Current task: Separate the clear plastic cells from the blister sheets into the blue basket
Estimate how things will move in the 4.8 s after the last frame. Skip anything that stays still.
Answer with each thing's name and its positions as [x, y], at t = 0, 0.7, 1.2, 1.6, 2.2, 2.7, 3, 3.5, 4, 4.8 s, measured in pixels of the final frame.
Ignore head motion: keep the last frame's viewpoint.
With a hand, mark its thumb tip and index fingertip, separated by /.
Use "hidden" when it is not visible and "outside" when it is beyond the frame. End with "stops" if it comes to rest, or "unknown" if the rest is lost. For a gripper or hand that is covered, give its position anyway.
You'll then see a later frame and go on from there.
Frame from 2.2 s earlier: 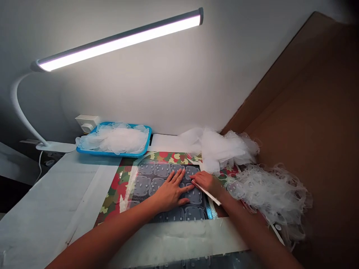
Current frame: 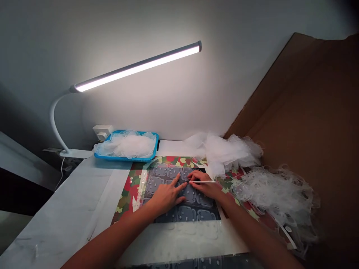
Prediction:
white pen-shaped craft knife: [203, 182] [224, 165] [211, 164] [206, 162] [211, 166] [187, 175] [188, 178] [206, 165] [203, 165] [189, 160]
left hand: [184, 198]/[186, 183] [185, 195]/[186, 184] [186, 175]/[188, 175] [183, 180]/[185, 183] [169, 187]/[173, 179] [170, 191]/[174, 179] [170, 191]/[173, 180] [168, 192]/[173, 181] [180, 171]/[177, 174] [175, 174]/[174, 178]
right hand: [191, 182]/[193, 186] [208, 162]/[208, 165] [196, 169]/[201, 172] [196, 165]/[200, 167] [199, 162]/[201, 165] [176, 177]/[179, 180] [178, 178]/[181, 181] [193, 162]/[193, 165] [186, 168]/[190, 171] [178, 165]/[184, 167]

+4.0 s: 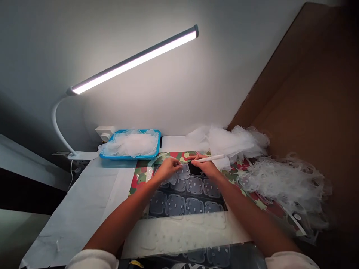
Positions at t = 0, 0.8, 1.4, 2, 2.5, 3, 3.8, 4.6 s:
white pen-shaped craft knife: [208, 158] [193, 154] [182, 164] [176, 167] [185, 160] [192, 164] [186, 143] [220, 172]
small bunch of clear plastic cells: [182, 173] [182, 172] hidden hidden hidden [161, 173] [143, 148] hidden
left hand: [185, 166]/[182, 168] [180, 169]/[179, 173] [158, 174]/[162, 172] [159, 180]/[166, 171] [159, 181]/[165, 172] [172, 158]/[170, 169] [147, 137]/[147, 141] [174, 185]/[179, 174]
right hand: [191, 162]/[195, 165] [182, 160]/[188, 161] [172, 167]/[175, 170] [169, 169]/[171, 171] [178, 155]/[176, 156] [176, 164]/[179, 168] [175, 149]/[180, 150] [203, 172]/[205, 175]

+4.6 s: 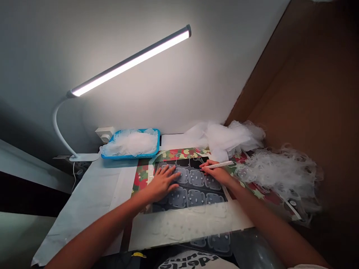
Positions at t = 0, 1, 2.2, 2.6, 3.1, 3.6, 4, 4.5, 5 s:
white pen-shaped craft knife: [218, 165] [226, 185] [228, 158] [227, 157] [214, 173] [209, 178] [208, 178] [210, 180] [244, 158]
clear plastic blister sheet: [190, 201] [188, 197] [188, 194] stops
left hand: [175, 181]/[179, 170] [201, 202]/[207, 186] [204, 176]/[206, 176] [206, 172]/[205, 176] [178, 183]/[190, 178] [177, 187]/[192, 180] stops
right hand: [202, 167]/[204, 170] [212, 183]/[216, 188] [212, 165]/[218, 168] [211, 160]/[217, 163] [202, 172]/[204, 174] [196, 178]/[198, 182] [196, 177]/[198, 181] [197, 178]/[199, 182] [226, 152]/[227, 158]

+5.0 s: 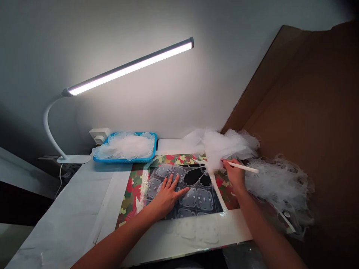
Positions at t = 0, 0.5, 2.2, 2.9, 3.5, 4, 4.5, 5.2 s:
white pen-shaped craft knife: [241, 167] [247, 163] [238, 158] [171, 171] [167, 175] [201, 153] [237, 153] [213, 173]
clear plastic blister sheet: [182, 203] [182, 205] [181, 205] [171, 207] [170, 206] [175, 206] [183, 208] [178, 211]
left hand: [173, 195]/[189, 188] [181, 172]/[195, 166] [159, 191]/[170, 184] [162, 190]/[163, 185] [157, 192]/[159, 181] [157, 192]/[158, 184] [161, 182]/[158, 181] [168, 168]/[175, 178]
right hand: [223, 160]/[224, 166] [227, 152]/[230, 159] [221, 150]/[224, 156] [168, 164]/[167, 167] [160, 176]/[160, 179] [184, 153]/[190, 158] [213, 146]/[219, 153] [193, 172]/[199, 176]

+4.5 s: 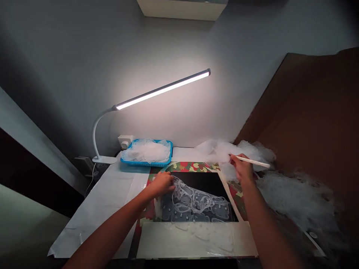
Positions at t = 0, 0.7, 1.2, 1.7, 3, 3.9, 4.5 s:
white pen-shaped craft knife: [250, 161] [228, 177] [238, 189] [227, 207] [233, 205] [275, 185] [214, 198]
clear plastic blister sheet: [197, 211] [197, 207] [197, 207] [197, 207] [194, 197] [190, 195] [187, 197]
stack of clear plastic cells: hidden [196, 181] [174, 154] [147, 144] hidden hidden hidden
left hand: [177, 184]/[173, 184] [186, 169]/[191, 180] [174, 151]/[170, 155] [150, 136]/[150, 135] [205, 214]/[214, 203] [212, 213]/[217, 204] [193, 209]/[195, 197]
right hand: [226, 153]/[232, 161] [209, 174]/[214, 179] [215, 184]/[217, 191] [210, 211]/[214, 217] [217, 202]/[220, 206] [255, 173]/[255, 178] [200, 196]/[199, 198]

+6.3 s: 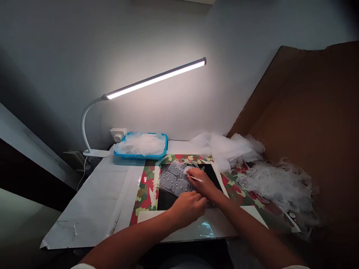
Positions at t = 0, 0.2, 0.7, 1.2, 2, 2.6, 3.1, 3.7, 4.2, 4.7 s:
white pen-shaped craft knife: [195, 178] [198, 176] [196, 178] [202, 170] [183, 181] [181, 177] [181, 184] [234, 160] [219, 175] [220, 190]
clear plastic blister sheet: [183, 185] [186, 186] [187, 187] [185, 189] [187, 191] [188, 190] [190, 190] [194, 192] [190, 190] [190, 190]
stack of clear plastic cells: hidden hidden hidden hidden hidden hidden hidden [167, 180] [192, 187] [189, 187]
left hand: [204, 201]/[203, 200] [184, 194]/[185, 180] [181, 199]/[184, 184] [182, 200]/[184, 185] [176, 202]/[173, 188] [175, 205]/[175, 191] [173, 205]/[174, 192] [172, 184]/[168, 189] [186, 172]/[194, 170] [193, 175]/[193, 180]
right hand: [190, 174]/[188, 177] [188, 178]/[188, 180] [186, 178]/[188, 182] [194, 167]/[192, 169] [172, 181]/[172, 185] [171, 179]/[172, 183] [173, 177]/[170, 177] [214, 157]/[221, 162] [199, 175]/[204, 180] [220, 179]/[211, 173]

